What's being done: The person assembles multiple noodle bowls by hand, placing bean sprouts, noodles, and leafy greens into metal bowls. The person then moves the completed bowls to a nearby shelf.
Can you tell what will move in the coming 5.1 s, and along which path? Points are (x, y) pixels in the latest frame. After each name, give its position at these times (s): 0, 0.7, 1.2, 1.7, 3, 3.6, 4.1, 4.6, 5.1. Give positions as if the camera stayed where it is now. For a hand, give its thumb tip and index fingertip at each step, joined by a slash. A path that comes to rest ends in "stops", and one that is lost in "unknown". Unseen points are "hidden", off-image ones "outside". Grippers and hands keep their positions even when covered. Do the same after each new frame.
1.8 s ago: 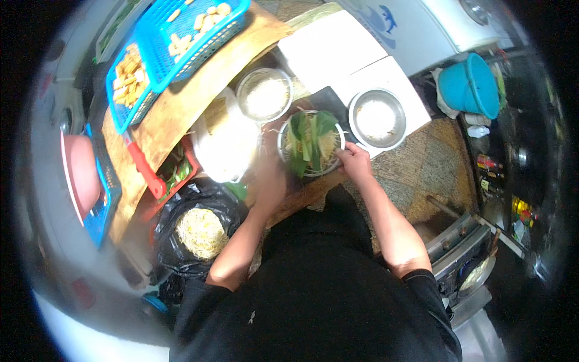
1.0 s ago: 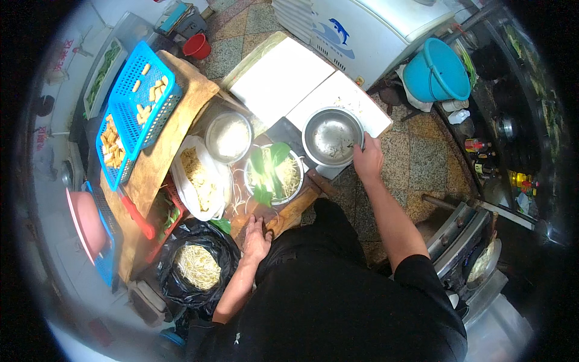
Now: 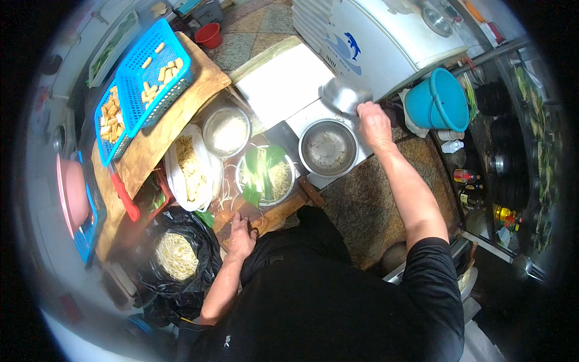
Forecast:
steel bowl: (346, 96) (308, 145) (205, 224) (208, 232) (220, 218) (214, 220) (217, 218) (211, 224) (192, 244)
left hand: (254, 232)/(245, 219) (252, 230)/(247, 215) (188, 269)/(168, 266) (211, 270)/(207, 252) (178, 225)/(169, 219) (198, 232)/(191, 227) (200, 263)/(199, 254) (194, 266)/(193, 253) (205, 263)/(193, 248)
right hand: (365, 116)/(363, 114) (322, 184)/(331, 155) (216, 247)/(220, 240) (218, 252)/(221, 245) (232, 237)/(237, 232) (225, 240)/(231, 235) (230, 236)/(234, 232) (222, 242)/(227, 237) (199, 256)/(200, 252)

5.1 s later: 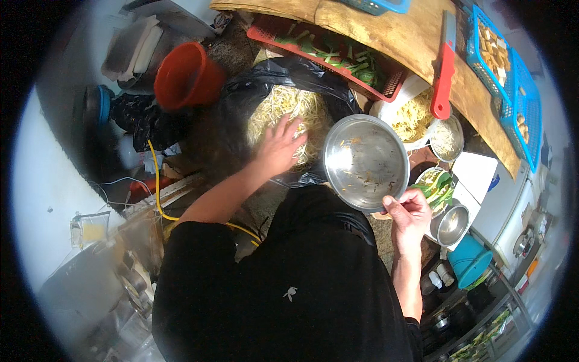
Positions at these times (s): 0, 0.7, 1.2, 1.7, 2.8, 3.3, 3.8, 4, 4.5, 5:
steel bowl: (365, 163) (335, 136) (349, 133) (355, 137) (357, 142) (337, 139) (337, 142) (327, 148) (346, 156) (388, 173)
left hand: (292, 156)/(305, 134) (271, 121)/(259, 105) (260, 115)/(262, 101) (319, 118)/(311, 104) (305, 151)/(318, 145) (337, 152)/(339, 120) (330, 150)/(320, 122) (325, 132)/(303, 110) (349, 182)/(352, 142) (381, 158)/(372, 118)
right hand: (387, 198)/(398, 201) (354, 153)/(363, 155) (367, 150)/(374, 154) (373, 156)/(380, 162) (376, 161)/(382, 166) (357, 157)/(363, 160) (354, 160)/(361, 161) (344, 171)/(352, 169) (366, 181)/(376, 181) (391, 208)/(400, 211)

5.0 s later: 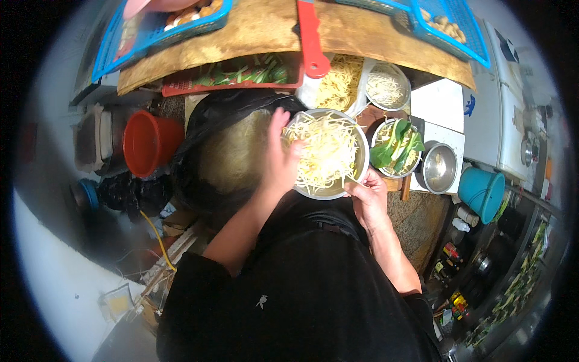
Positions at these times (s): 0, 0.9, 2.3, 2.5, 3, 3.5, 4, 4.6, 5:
steel bowl: (326, 153) (410, 170) (386, 136) (379, 131) (381, 145) (422, 172) (437, 182) (436, 169) (383, 142)
handful of yellow noodles: hidden hidden (343, 72) (374, 127) (379, 143) (420, 171) (436, 180) (434, 168) (385, 141)
pinch of thin white strands: hidden hidden hidden hidden hidden hidden hidden (392, 79) (393, 144)
left hand: (305, 144)/(283, 112) (335, 93)/(337, 85) (334, 63)/(337, 59) (369, 118)/(369, 107) (351, 109)/(353, 105) (381, 96)/(381, 84) (369, 87)/(367, 82) (389, 81)/(389, 80) (384, 153)/(384, 136)
right hand: (346, 185)/(356, 184) (420, 202)/(427, 206) (395, 165)/(402, 168) (387, 160)/(395, 164) (397, 180)/(403, 175) (427, 209)/(432, 194) (443, 214)/(444, 203) (440, 200)/(442, 191) (393, 175)/(398, 169)

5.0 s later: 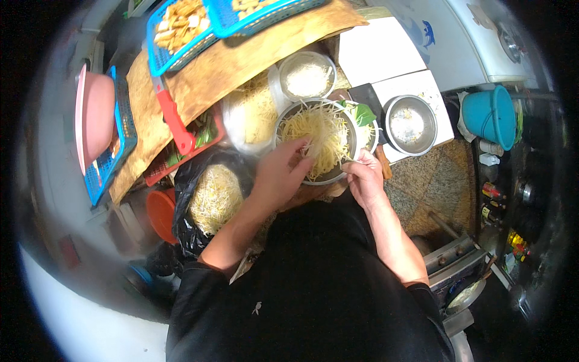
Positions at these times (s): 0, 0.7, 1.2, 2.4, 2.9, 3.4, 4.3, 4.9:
steel bowl: (317, 141) (294, 176) (301, 183) (292, 163) (300, 166) (296, 163) (293, 163) (279, 165)
handful of yellow noodles: (318, 138) (291, 176) (300, 183) (297, 164) hidden hidden hidden hidden
pinch of thin white strands: (316, 143) (296, 178) (307, 185) hidden hidden hidden hidden hidden
bunch of leafy greens: hidden hidden hidden (268, 157) (302, 171) (298, 165) (291, 166) (269, 161)
left hand: (308, 158)/(303, 140) (234, 140)/(227, 128) (203, 104)/(197, 98) (251, 163)/(253, 150) (292, 185)/(285, 157) (255, 176)/(240, 157) (283, 188)/(273, 168) (328, 168)/(318, 149)
right hand: (345, 167)/(347, 158) (318, 190)/(318, 184) (324, 201)/(326, 199) (313, 184)/(315, 182) (319, 191)/(322, 189) (319, 189)/(322, 190) (314, 189)/(316, 187) (310, 188)/(314, 188)

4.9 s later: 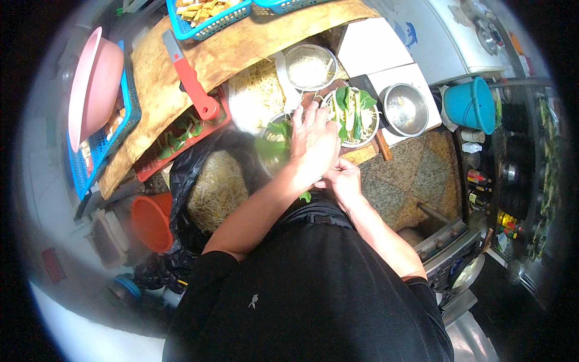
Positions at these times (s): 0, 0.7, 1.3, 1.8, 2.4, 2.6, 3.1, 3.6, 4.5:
steel bowl: (286, 149) (307, 143) (307, 137) (315, 157) (362, 171) (360, 171) (307, 166) (306, 159) (306, 159)
steel bowl: (405, 110) (405, 110) (405, 110) (405, 110) (405, 110) (405, 110) (405, 110) (401, 110) (399, 92)
bunch of leafy greens: (279, 143) (312, 145) (302, 132) (311, 155) (361, 168) (358, 168) (301, 162) stops
left hand: (340, 145)/(330, 128) (308, 140)/(307, 126) (305, 190)/(315, 179) (230, 148)/(217, 128) (304, 154)/(305, 149) (300, 154)/(309, 157) (270, 171)/(279, 172) (267, 184)/(273, 185) (301, 196)/(303, 196)
right hand: (321, 168)/(325, 168) (328, 166)/(329, 164) (336, 163)/(337, 160) (341, 177)/(343, 176) (371, 198)/(375, 199) (370, 197)/(374, 198) (326, 178)/(327, 173) (415, 126)/(423, 127) (422, 119)/(424, 113)

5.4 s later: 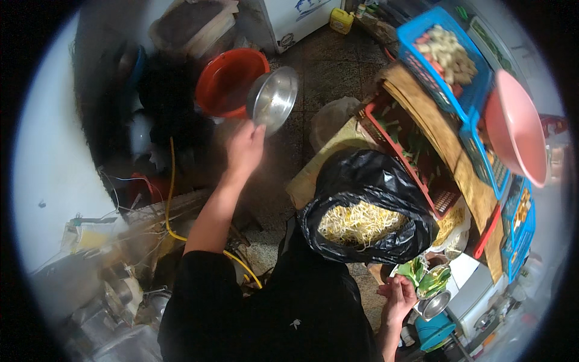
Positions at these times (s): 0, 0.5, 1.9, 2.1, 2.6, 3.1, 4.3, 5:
steel bowl: (273, 100) (332, 96) (391, 319) (367, 331) (336, 343) (309, 358) outside outside
brown cleaning rag: hidden hidden hidden outside (201, 346) outside outside outside
left hand: (264, 126)/(258, 128) (313, 105)/(313, 102) (386, 314)/(383, 314) (376, 326)/(373, 323) (343, 343)/(340, 340) (314, 357)/(316, 350) outside outside
right hand: (399, 279)/(397, 277) (386, 300)/(383, 300) (349, 351)/(349, 347) (299, 349)/(299, 346) (195, 322)/(186, 327) (228, 347)/(228, 345) outside outside

